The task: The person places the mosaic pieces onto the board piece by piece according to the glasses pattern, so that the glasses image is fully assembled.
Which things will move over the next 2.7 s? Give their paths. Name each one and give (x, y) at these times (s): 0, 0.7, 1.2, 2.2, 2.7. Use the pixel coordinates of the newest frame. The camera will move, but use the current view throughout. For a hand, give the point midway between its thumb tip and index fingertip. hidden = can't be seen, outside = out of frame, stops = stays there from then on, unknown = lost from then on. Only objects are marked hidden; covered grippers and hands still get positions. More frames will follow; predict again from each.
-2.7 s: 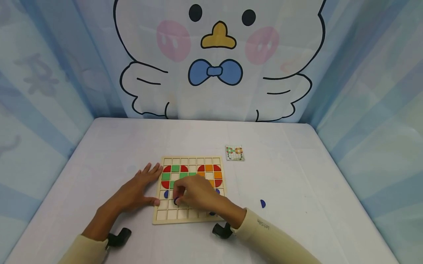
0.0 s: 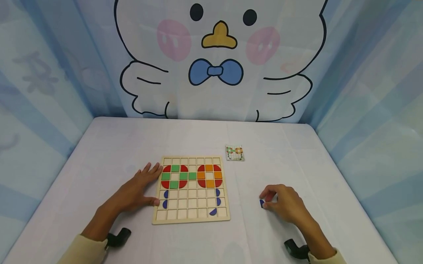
blue semicircle mosaic piece: (262, 204) (255, 202) (230, 199) (172, 212) hidden
right hand: (262, 201) (253, 203) (230, 199) (174, 211) (169, 213)

